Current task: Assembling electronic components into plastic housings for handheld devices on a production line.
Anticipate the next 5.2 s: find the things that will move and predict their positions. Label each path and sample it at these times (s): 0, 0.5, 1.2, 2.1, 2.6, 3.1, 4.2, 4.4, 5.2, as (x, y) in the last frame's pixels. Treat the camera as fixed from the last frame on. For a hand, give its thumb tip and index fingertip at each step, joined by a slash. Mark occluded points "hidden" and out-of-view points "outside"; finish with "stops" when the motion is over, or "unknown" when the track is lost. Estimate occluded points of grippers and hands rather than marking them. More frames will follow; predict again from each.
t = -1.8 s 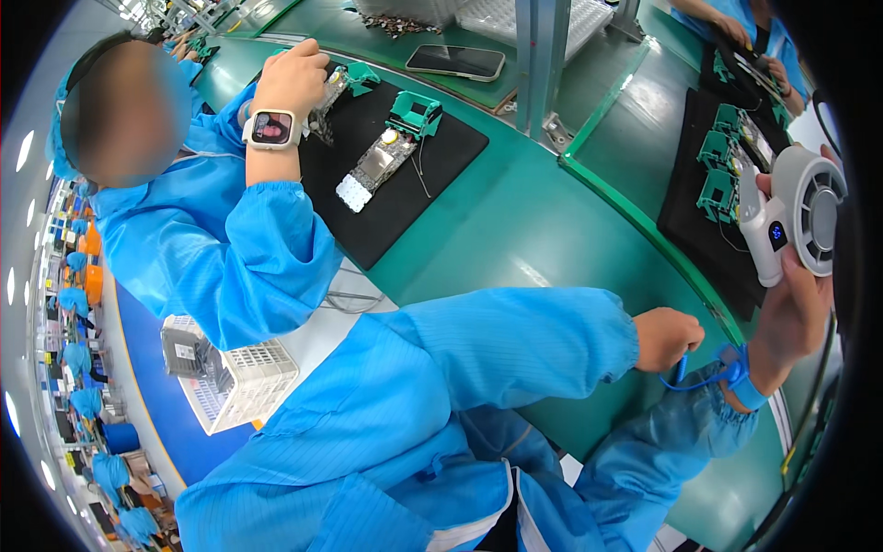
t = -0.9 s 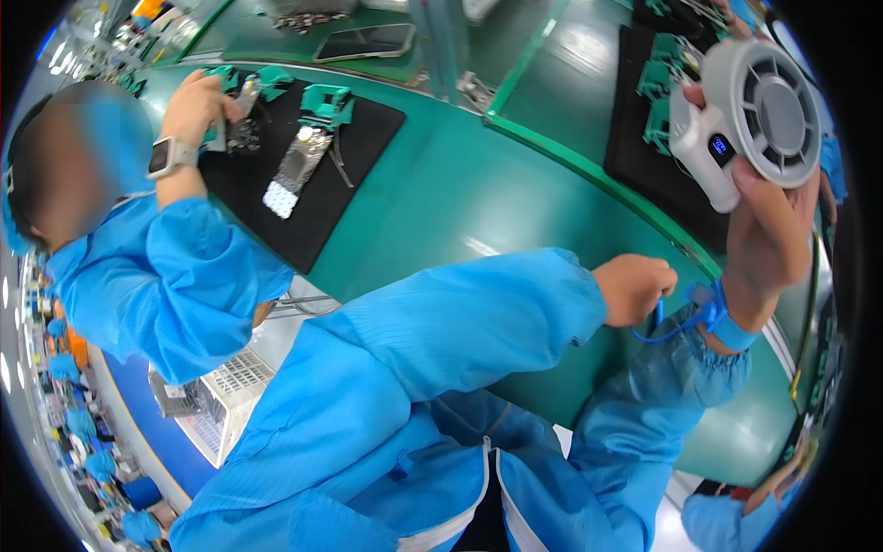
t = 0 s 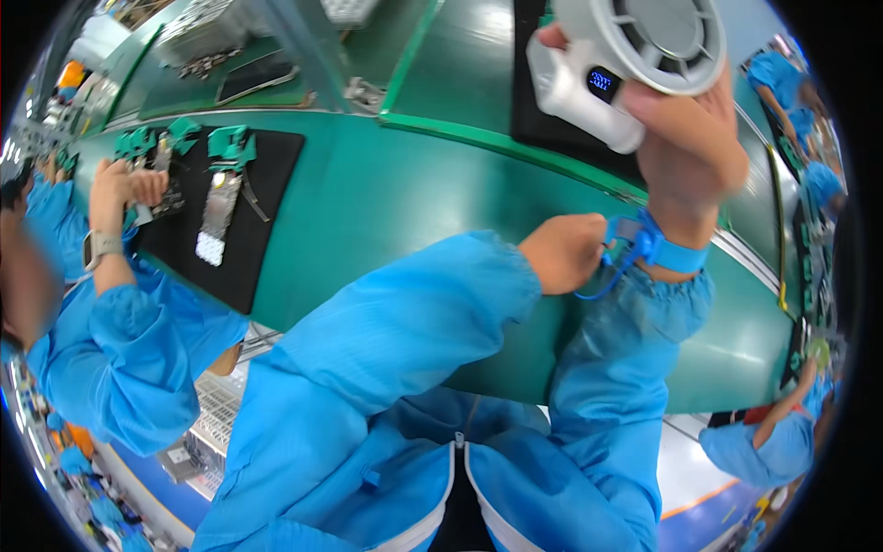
white portable fan: (632, 55) (629, 59) (602, 64) (601, 38) (603, 35) (605, 39) (595, 36) (597, 42) (608, 56)
right hand: (657, 109)/outside (646, 113)/outside (609, 85)/outside (610, 83)/outside (636, 105)/outside (642, 107)/outside (623, 96)/outside (624, 106)/outside (634, 124)/outside

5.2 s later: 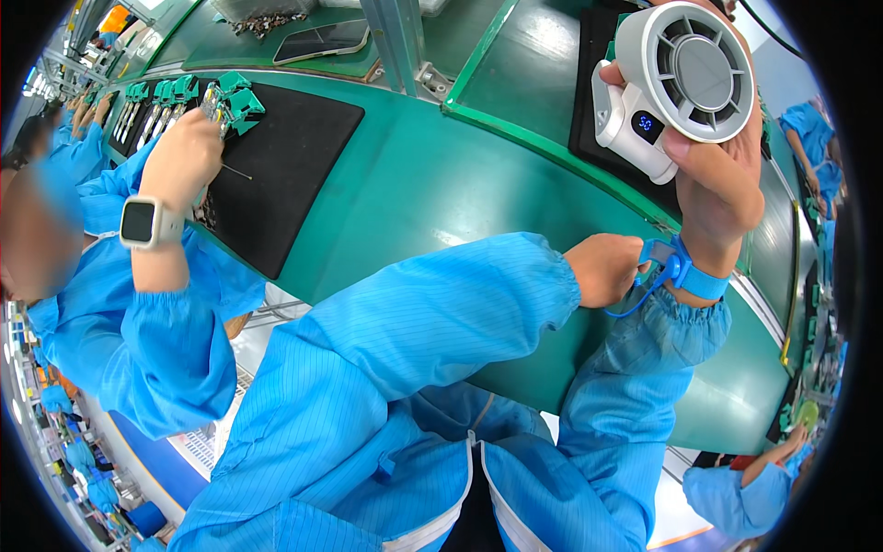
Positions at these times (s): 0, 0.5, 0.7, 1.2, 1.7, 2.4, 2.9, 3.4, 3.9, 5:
white portable fan: (679, 86) (674, 84) (675, 92) (644, 100) (507, 86) (510, 79) (517, 77) (514, 76) (494, 73) (494, 73)
left hand: (635, 270)/(634, 265) (631, 272)/(631, 267) (633, 273)/(629, 273) (647, 282)/(649, 274) (657, 282)/(666, 266) (644, 274)/(655, 260) (632, 259)/(645, 246) (614, 248)/(627, 237) (622, 306)/(644, 291) (309, 273)/(317, 234)
right hand: (692, 149)/(667, 11) (687, 146)/(658, 14) (689, 151)/(665, 16) (628, 136)/(639, 13) (517, 112)/(492, 52) (509, 111)/(510, 33) (518, 109)/(544, 44) (518, 113)/(547, 50) (573, 225)/(567, 197) (541, 378)/(532, 384)

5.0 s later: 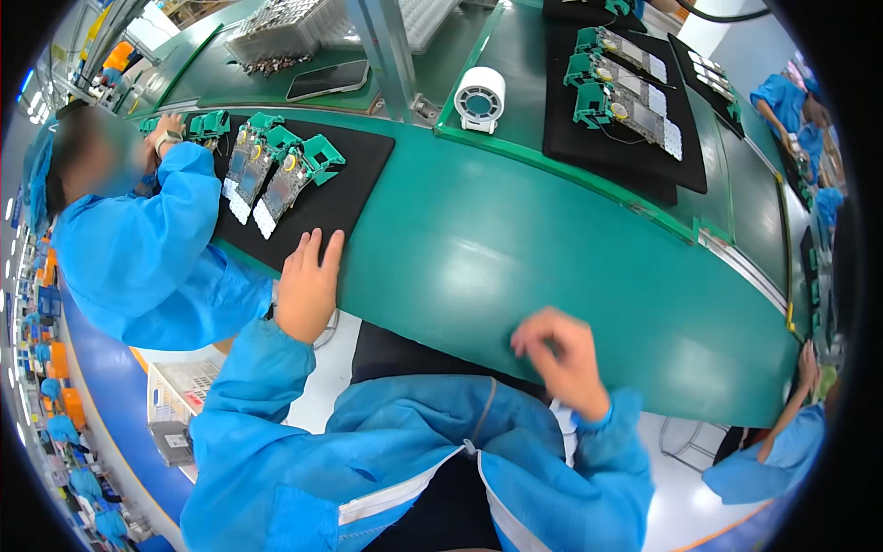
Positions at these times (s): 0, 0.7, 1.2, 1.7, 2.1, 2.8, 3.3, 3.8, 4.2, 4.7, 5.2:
black mat with three circuit boards: (297, 186) (433, 264) (485, 278) (493, 287) (643, 254) (620, 64) (609, 77) stops
left hand: (330, 268)/(338, 233) (507, 425)/(512, 404) (385, 248)/(383, 216) (432, 203)/(448, 187) (513, 162)/(540, 172) (520, 175)/(534, 189) (527, 186)/(539, 196) (518, 193)/(527, 195) (317, 225)/(318, 210) (297, 208)/(288, 185) (297, 212)/(286, 190)
right hand: (531, 341)/(522, 344) (565, 317)/(592, 268) (624, 304)/(653, 270) (600, 379)/(623, 338) (686, 396)/(722, 380) (647, 108)/(680, 110) (626, 212)/(622, 206) (606, 214)/(602, 208) (607, 215)/(604, 207) (329, 208)/(322, 197) (238, 136)/(240, 137)

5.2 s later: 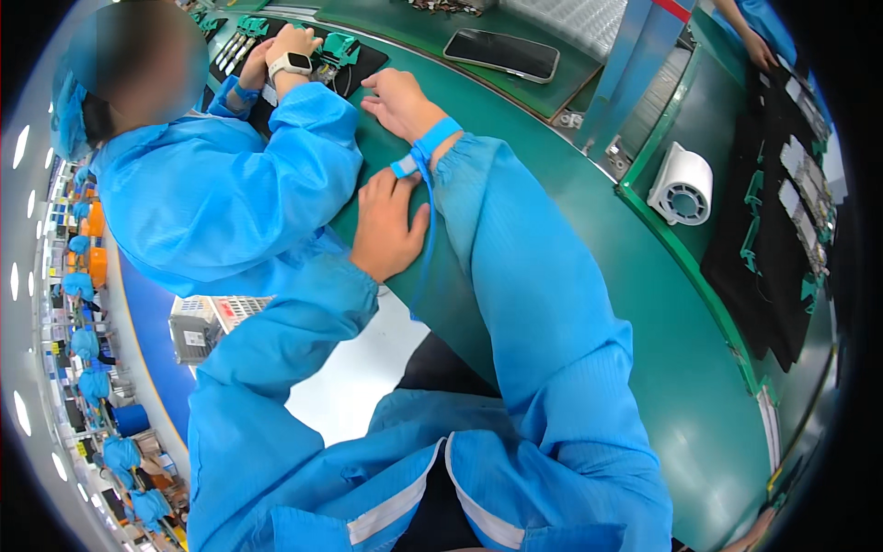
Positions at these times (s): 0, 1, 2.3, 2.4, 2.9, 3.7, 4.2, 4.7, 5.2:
left hand: (423, 212)/(416, 178) (421, 209)/(419, 176) (555, 427)/(563, 421) (593, 460)/(603, 456) (585, 468)/(592, 464) (582, 460)/(592, 457) stops
right hand: (358, 75)/(359, 75) (412, 50)/(394, 69) (557, 284)/(549, 269) (607, 333)/(600, 318) (655, 384)/(654, 371) (645, 378)/(646, 368) (644, 379)/(647, 369) (642, 385)/(644, 373) (649, 385)/(649, 374)

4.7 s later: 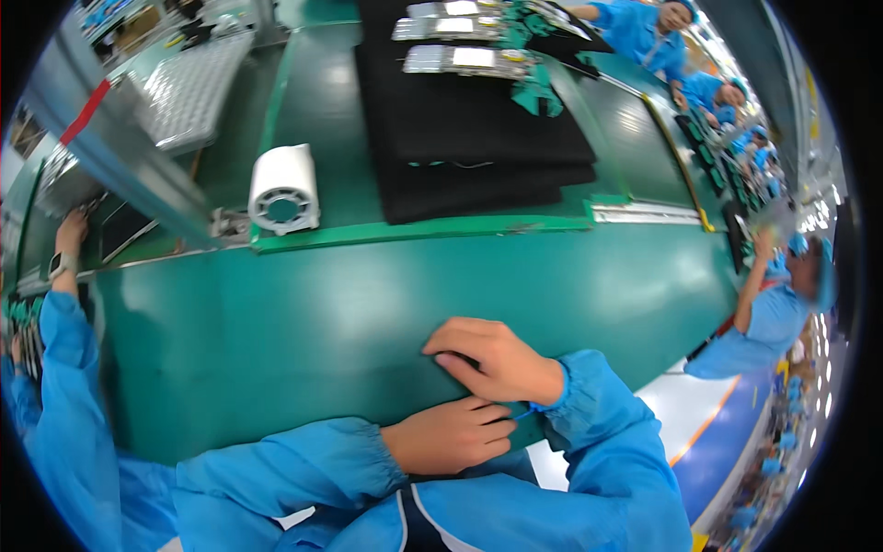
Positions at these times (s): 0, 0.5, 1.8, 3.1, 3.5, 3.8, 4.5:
black foam mat: (67, 335) (67, 335) (164, 371) (368, 367) stops
circuit board with green housing: hidden hidden (136, 404) (403, 426) (400, 420) (413, 411) (386, 390)
circuit board with green housing: hidden hidden (170, 389) (474, 446) stops
circuit board with green housing: hidden hidden (99, 390) (277, 377) stops
left hand: (483, 453)/(493, 440) (488, 448)/(497, 436) (224, 445)/(212, 443) (408, 420)/(394, 398) (433, 406)/(396, 394) (444, 403)/(401, 386) (396, 366)/(332, 341)
right hand: (441, 363)/(430, 355) (450, 355)/(437, 349) (424, 374)/(405, 361) (453, 348)/(387, 341) (454, 366)/(405, 341) (455, 373)/(408, 340) (469, 351)/(421, 280)

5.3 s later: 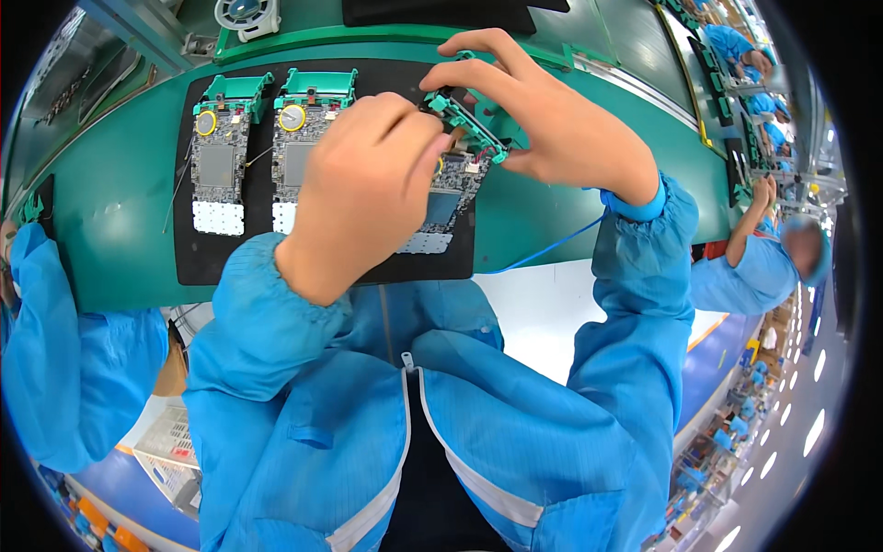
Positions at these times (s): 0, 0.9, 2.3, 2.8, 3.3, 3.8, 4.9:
white portable fan: (246, 14) (246, 14) (246, 14) (246, 14) (246, 14) (246, 14) outside
black foam mat: (328, 172) (328, 172) (437, 84) outside outside stops
circuit board with green housing: (304, 149) (304, 149) (484, 42) outside outside hidden hidden
circuit board with green housing: (453, 172) (495, 172) (626, 33) hidden outside hidden hidden
circuit board with green housing: (221, 155) (221, 155) (290, 56) outside outside outside outside
left hand: (440, 145)/(435, 133) (523, 203)/(470, 148) (214, 75)/(236, 57) outside outside (223, 73)/(190, 49) (269, 35)/(240, 27)
right hand: (502, 136)/(432, 87) (523, 175)/(473, 140) (699, 178)/(662, 130) outside outside (622, 41)/(611, 31) (551, 66)/(550, 52)

